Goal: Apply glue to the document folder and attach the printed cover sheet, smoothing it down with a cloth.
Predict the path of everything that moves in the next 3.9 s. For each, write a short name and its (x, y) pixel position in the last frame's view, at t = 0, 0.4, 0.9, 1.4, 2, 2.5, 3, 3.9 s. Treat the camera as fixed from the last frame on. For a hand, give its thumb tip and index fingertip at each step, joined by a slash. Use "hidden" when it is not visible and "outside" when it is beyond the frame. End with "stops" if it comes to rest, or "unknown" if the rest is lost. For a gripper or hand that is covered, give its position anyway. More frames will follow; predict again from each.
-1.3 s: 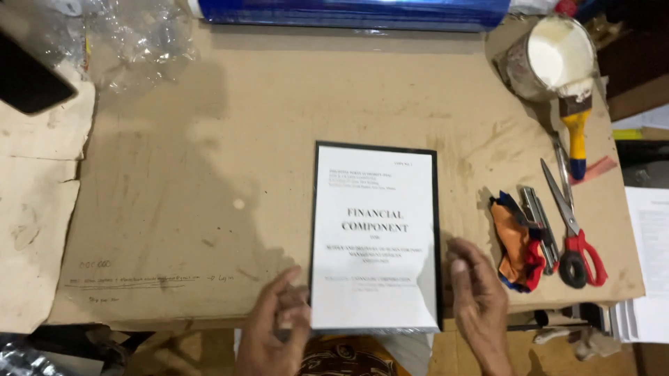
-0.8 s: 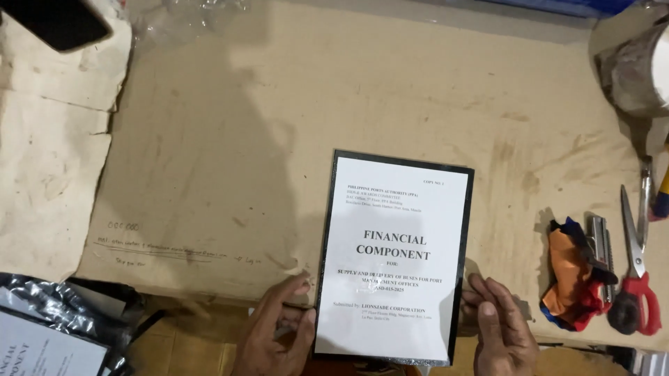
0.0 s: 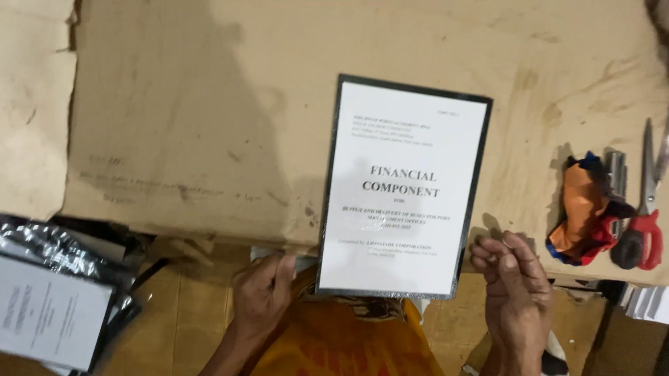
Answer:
black document folder with printed cover sheet: (402, 188) (402, 188) (402, 188) (408, 179) (415, 192) (408, 182) (412, 160) (458, 96)
left hand: (290, 261)/(287, 284) (308, 255)/(289, 281) (315, 270)/(299, 287) (317, 269)/(333, 270) (320, 279)/(341, 274) (367, 289)/(345, 291) (351, 263)/(361, 258) (246, 211)/(252, 191)
right hand: (506, 258)/(505, 235) (501, 263)/(499, 243) (493, 273)/(491, 252) (496, 274)/(493, 250) (502, 258)/(488, 247) (482, 253)/(465, 214) (482, 251)/(474, 214) (535, 195)/(526, 154)

